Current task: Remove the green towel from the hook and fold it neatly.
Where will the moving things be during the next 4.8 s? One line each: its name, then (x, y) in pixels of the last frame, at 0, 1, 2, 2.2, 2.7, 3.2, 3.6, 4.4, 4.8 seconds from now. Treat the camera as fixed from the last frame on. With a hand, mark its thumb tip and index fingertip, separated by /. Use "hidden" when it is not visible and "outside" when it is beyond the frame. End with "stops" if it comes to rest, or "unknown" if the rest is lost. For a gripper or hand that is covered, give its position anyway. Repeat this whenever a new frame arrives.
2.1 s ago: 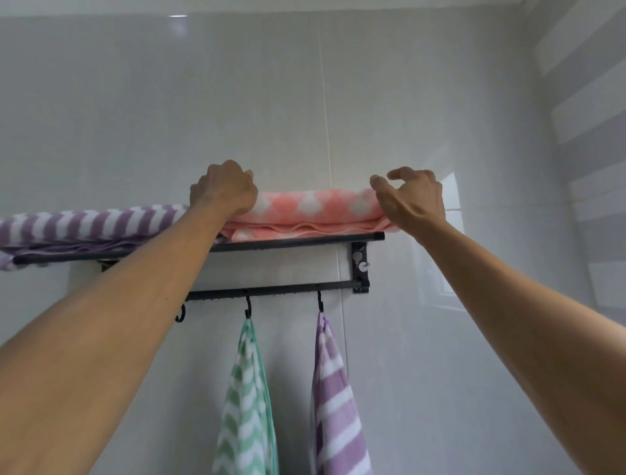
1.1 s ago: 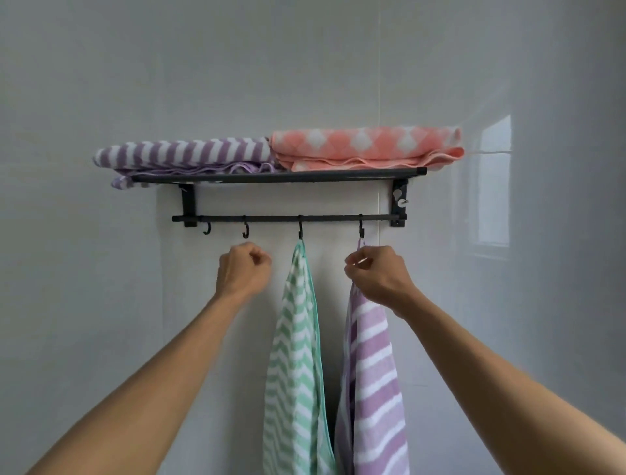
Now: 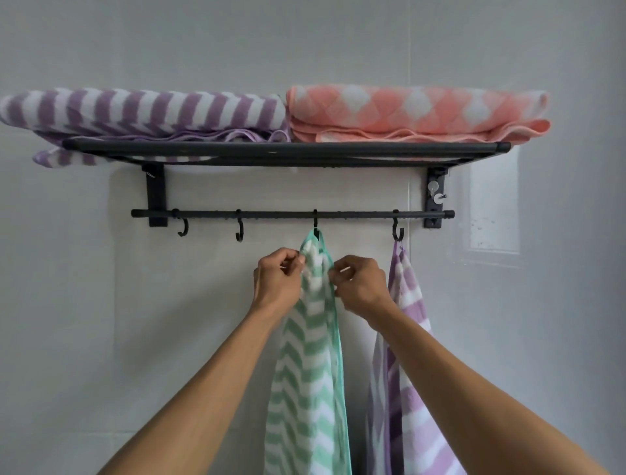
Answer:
green and white chevron towel: (308, 372) outside outside outside hidden hidden hidden hidden outside
left hand: (301, 257)/(304, 264) (128, 308)/(149, 307) outside outside outside outside outside outside outside
right hand: (332, 272)/(330, 273) outside outside outside outside outside outside outside outside

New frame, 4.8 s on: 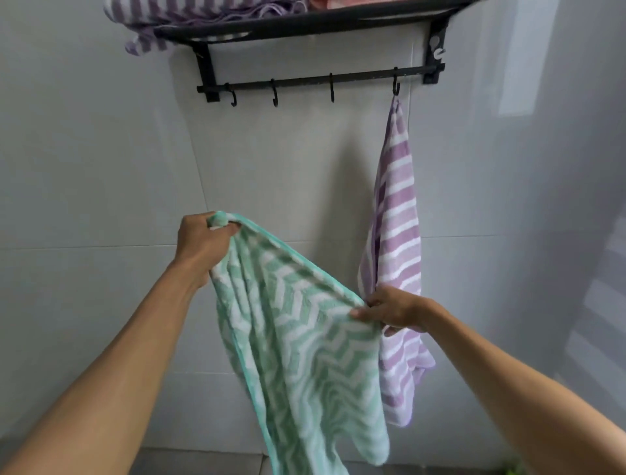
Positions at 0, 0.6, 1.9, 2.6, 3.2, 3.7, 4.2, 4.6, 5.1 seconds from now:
green and white chevron towel: (305, 348) (335, 374) (336, 349) (314, 343) (293, 341) (305, 333) (321, 314) (332, 318) (325, 321)
left hand: (238, 224)/(239, 223) (300, 263)/(296, 268) (303, 241)/(314, 242) (259, 227)/(270, 224) (183, 230)/(196, 228) (202, 221)/(209, 233) (204, 197)/(211, 204) (216, 191)/(223, 198) (203, 201)/(217, 206)
right hand: (347, 317)/(361, 324) (332, 289)/(345, 286) (305, 244)/(324, 261) (367, 325)/(362, 330) (362, 254)/(398, 271) (395, 246)/(408, 238) (403, 188)/(413, 190) (424, 171)/(425, 176) (415, 171)/(412, 182)

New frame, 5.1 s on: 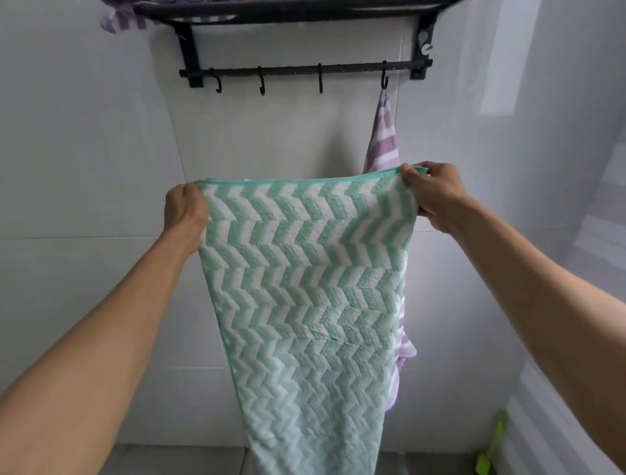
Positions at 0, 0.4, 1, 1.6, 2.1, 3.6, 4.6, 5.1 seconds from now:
green and white chevron towel: (311, 313) (304, 300) (309, 334) (304, 360) (322, 350) (321, 374) (308, 347) (310, 370)
left hand: (186, 190)/(201, 196) (205, 188)/(208, 194) (228, 256)/(235, 266) (190, 244)/(198, 253) (228, 251)/(229, 259) (223, 281)/(220, 289) (212, 249)/(203, 248) (212, 260)/(203, 262)
right hand: (402, 165)/(399, 176) (382, 172)/(385, 176) (387, 259)/(376, 266) (373, 282)/(367, 290) (397, 226)/(382, 238) (390, 273)/(384, 282) (388, 238)/(394, 241) (391, 251)/(396, 253)

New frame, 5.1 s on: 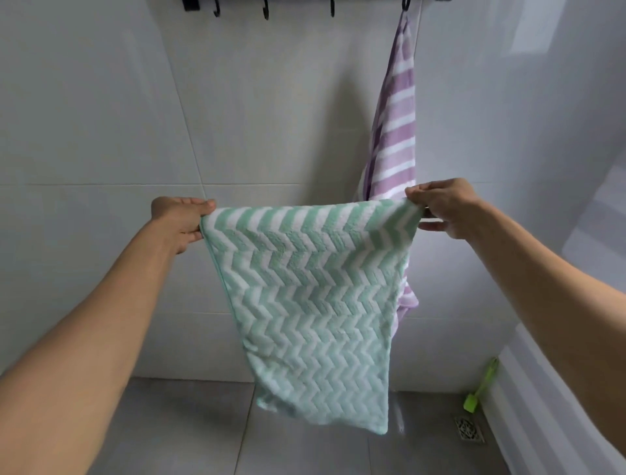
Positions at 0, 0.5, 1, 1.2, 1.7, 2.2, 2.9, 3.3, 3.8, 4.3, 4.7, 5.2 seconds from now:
green and white chevron towel: (316, 309) (315, 316) (312, 312) (310, 309) (319, 312) (324, 304) (319, 271) (311, 276) (316, 303) (321, 270) (322, 300) (306, 285)
left hand: (217, 202)/(209, 203) (241, 245)/(229, 228) (221, 233)/(220, 228) (218, 220)/(219, 218) (239, 241)/(241, 254) (230, 223)/(242, 231) (229, 176)/(207, 179) (216, 194)/(193, 196) (228, 213)/(210, 205) (228, 217)/(209, 202) (230, 229)/(221, 215) (221, 239)/(220, 233)
right hand: (402, 194)/(408, 196) (402, 237)/(399, 220) (399, 234)/(404, 229) (399, 227)/(404, 222) (397, 258)/(397, 273) (412, 231)/(395, 243) (409, 173)/(405, 187) (399, 201)/(398, 213) (399, 204)/(409, 216) (404, 204)/(408, 197) (402, 210)/(402, 210) (399, 244)/(400, 226)

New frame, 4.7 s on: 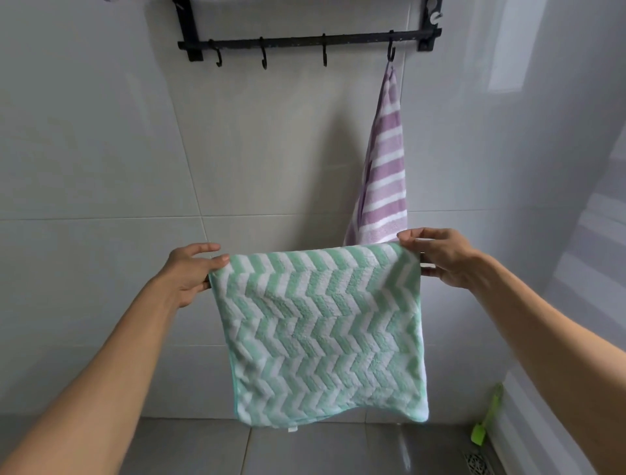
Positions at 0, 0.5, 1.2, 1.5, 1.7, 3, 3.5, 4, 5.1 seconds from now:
green and white chevron towel: (323, 333) (307, 318) (310, 320) (313, 336) (316, 343) (306, 249) (303, 293) (310, 340) (248, 317)
left hand: (231, 264)/(222, 249) (222, 273)/(221, 267) (225, 251)/(226, 271) (236, 270)/(239, 287) (242, 297)/(241, 308) (189, 222)/(197, 226) (208, 272)/(213, 278) (224, 295)/(228, 317) (167, 304)/(181, 305)
right hand: (398, 243)/(398, 242) (397, 275)/(397, 257) (389, 277)/(380, 289) (396, 270)/(374, 290) (385, 290)/(372, 306) (413, 216)/(417, 205) (400, 270)/(386, 263) (388, 301)/(381, 297) (318, 317)/(317, 309)

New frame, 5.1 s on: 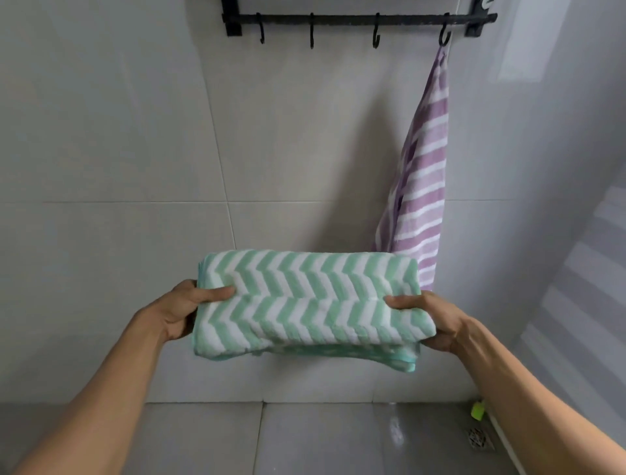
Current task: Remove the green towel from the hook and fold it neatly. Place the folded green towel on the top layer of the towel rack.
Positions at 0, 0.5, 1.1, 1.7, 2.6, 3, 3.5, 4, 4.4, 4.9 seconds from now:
green and white chevron towel: (313, 306) (365, 319) (425, 344) outside outside outside outside outside outside outside
left hand: (240, 293)/(238, 293) (276, 302)/(266, 302) (191, 271)/(212, 275) outside outside outside outside outside outside outside
right hand: (385, 305)/(376, 297) (467, 297)/(451, 298) (606, 296)/(625, 259) outside outside outside outside outside outside outside

